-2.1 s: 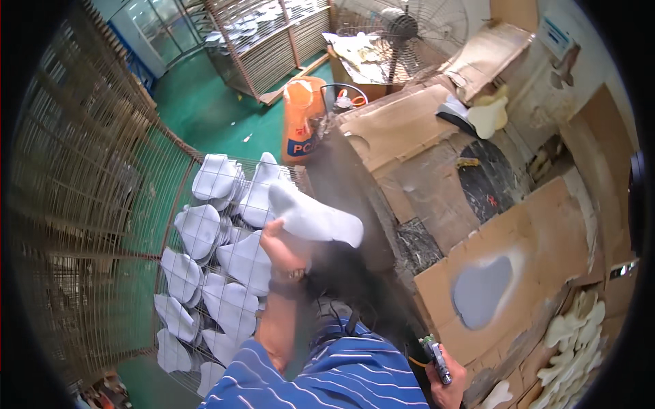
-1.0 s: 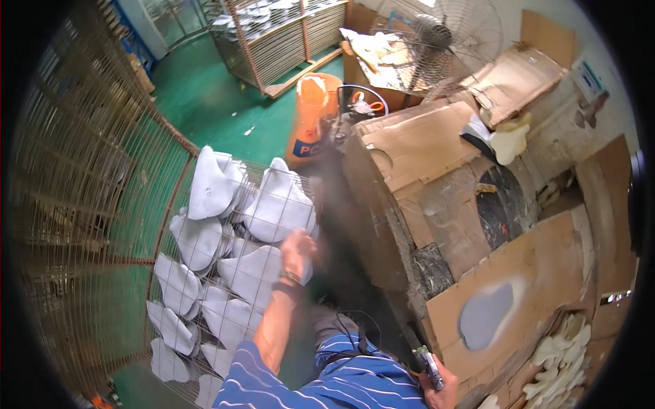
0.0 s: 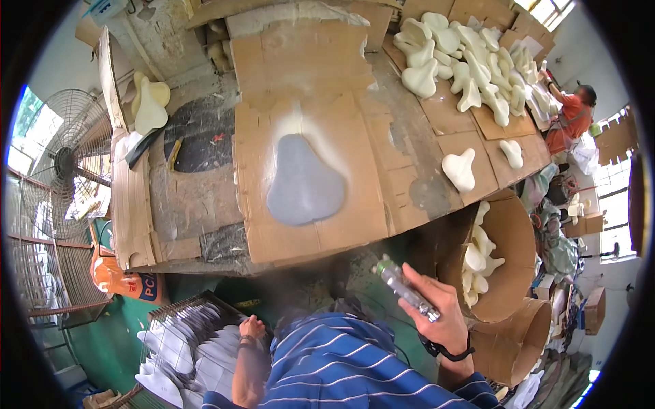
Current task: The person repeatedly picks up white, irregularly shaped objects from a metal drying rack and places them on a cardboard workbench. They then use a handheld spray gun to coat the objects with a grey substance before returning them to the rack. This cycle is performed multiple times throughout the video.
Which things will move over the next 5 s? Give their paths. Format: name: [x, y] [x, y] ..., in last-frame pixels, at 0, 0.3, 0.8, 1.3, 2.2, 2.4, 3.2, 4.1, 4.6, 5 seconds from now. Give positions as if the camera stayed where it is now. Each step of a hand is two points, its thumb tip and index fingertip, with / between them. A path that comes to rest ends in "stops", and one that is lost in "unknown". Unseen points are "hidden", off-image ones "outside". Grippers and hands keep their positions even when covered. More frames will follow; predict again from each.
metal spray gun: [406, 289] [410, 286] [400, 302] [414, 278] [410, 291] [422, 289] [414, 309] [427, 301] [426, 295] [400, 297]
grey saddle cover: [304, 182] [304, 182] [304, 182] [304, 182] [304, 182] [304, 182] [304, 182] [304, 183] [299, 177] [225, 169]
left hand: [253, 315]/[256, 317] [259, 305]/[260, 305] [261, 310]/[262, 311] [263, 310]/[263, 310] [265, 309]/[267, 310] [266, 308]/[267, 309] [263, 299]/[265, 299] [277, 216]/[272, 209] [270, 191]/[269, 191] [195, 210]/[195, 188]
right hand: [403, 302]/[406, 267] [411, 298]/[410, 260] [404, 314]/[399, 276] [410, 290]/[414, 253] [415, 304]/[410, 268] [419, 303]/[420, 267] [423, 319]/[415, 284] [433, 322]/[429, 277] [420, 307]/[425, 274] [396, 307]/[396, 279]

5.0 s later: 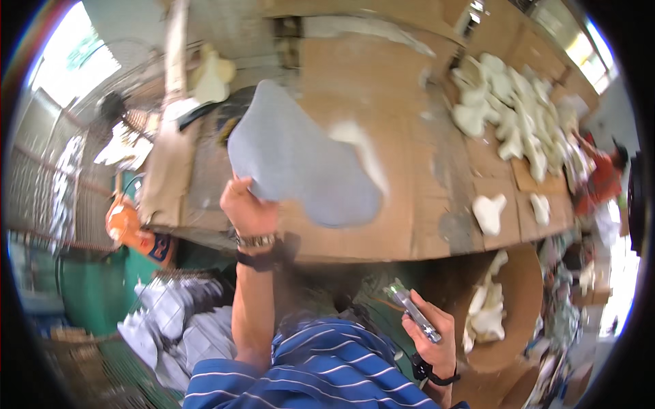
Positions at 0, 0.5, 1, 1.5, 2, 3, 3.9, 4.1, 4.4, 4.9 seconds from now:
metal spray gun: [412, 312] [337, 303] [270, 305] [265, 314] [342, 312] [435, 312] [430, 287] [434, 289] [434, 298] [431, 306]
grey saddle cover: [287, 151] [169, 328] [117, 382] [144, 338] stops
left hand: [246, 181]/[251, 161] [178, 342]/[172, 322] [140, 401]/[134, 395] [179, 362]/[184, 368] [262, 295]/[263, 291] [284, 281]/[285, 276] [273, 296]/[273, 294] [271, 299]/[272, 298] [270, 305]/[272, 304] [273, 298]/[274, 296]
right hand: [406, 321]/[414, 294] [335, 314]/[327, 292] [270, 314]/[258, 293] [265, 325]/[256, 302] [340, 329]/[342, 297] [436, 326]/[440, 290] [423, 297]/[433, 264] [429, 299]/[440, 266] [429, 310]/[441, 275] [428, 317]/[437, 282]

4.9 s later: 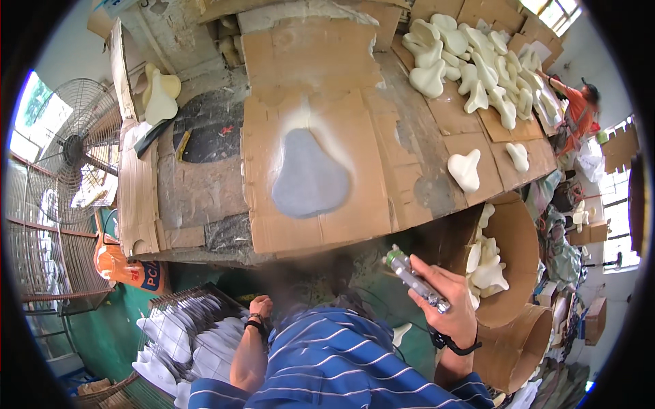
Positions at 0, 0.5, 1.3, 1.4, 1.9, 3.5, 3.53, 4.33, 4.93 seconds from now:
metal spray gun: [416, 280] [425, 274] [434, 279] [427, 281] [444, 272] [331, 301] [323, 307] [273, 341] [318, 319]
grey saddle cover: [309, 176] [309, 176] [309, 176] [309, 176] [315, 174] outside outside outside outside
left hand: [269, 299]/[270, 297] [270, 302]/[271, 299] [277, 232]/[275, 230] [278, 217]/[274, 215] [284, 208]/[277, 204] [227, 403]/[212, 389] outside/[211, 397] outside [267, 311]/[264, 304]
right hand: [416, 291]/[417, 254] [424, 288]/[425, 251] [426, 292]/[435, 255] [423, 302]/[427, 260] [439, 284]/[444, 248] [342, 306]/[319, 296] [334, 312]/[310, 303] [279, 344]/[263, 337] [326, 328]/[308, 309]

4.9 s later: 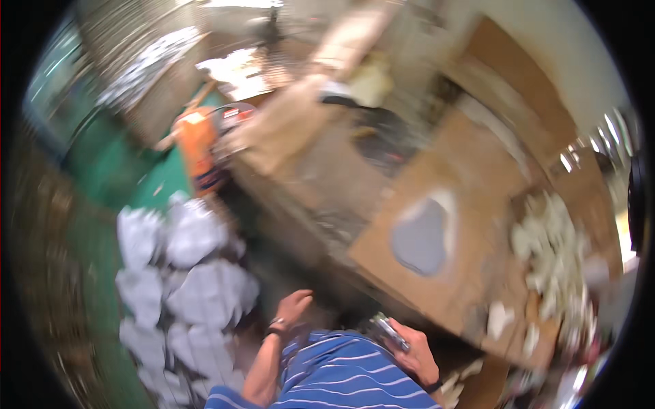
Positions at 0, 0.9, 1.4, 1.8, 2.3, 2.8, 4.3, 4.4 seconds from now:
metal spray gun: [390, 332] [488, 328] [490, 333] [475, 328] [490, 314] [489, 322] [482, 337] [481, 339]
left hand: [308, 298]/[308, 292] [295, 300]/[294, 299] [288, 314]/[287, 313] [309, 276]/[307, 274] [287, 301]/[287, 299] [304, 283]/[303, 281] [299, 292]/[298, 291] [300, 291]/[298, 291]
right hand: [388, 343]/[391, 320] [482, 334]/[496, 314] [482, 343]/[497, 321] [469, 341]/[482, 313] [483, 319]/[496, 299] [484, 327]/[495, 307] [479, 345]/[490, 320] [478, 348]/[488, 322]

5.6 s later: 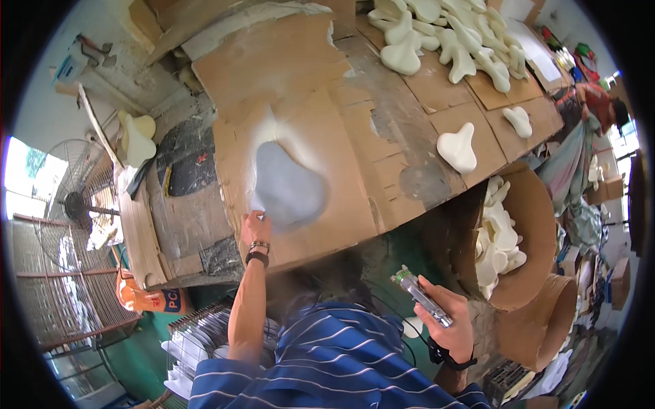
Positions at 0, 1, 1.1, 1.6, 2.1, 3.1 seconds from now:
metal spray gun: [422, 298] [399, 283] [390, 273] [367, 231] [345, 258] [305, 307]
grey saddle cover: [288, 186] [185, 163] [165, 219] outside outside outside
left hand: [265, 219]/[259, 216] [158, 208]/[159, 190] [167, 254]/[165, 238] [228, 386]/[218, 371] outside outside
right hand: [418, 311]/[421, 278] [400, 293]/[396, 267] [391, 282]/[385, 258] [373, 236]/[367, 229] [354, 265]/[354, 263] [313, 310]/[311, 307]

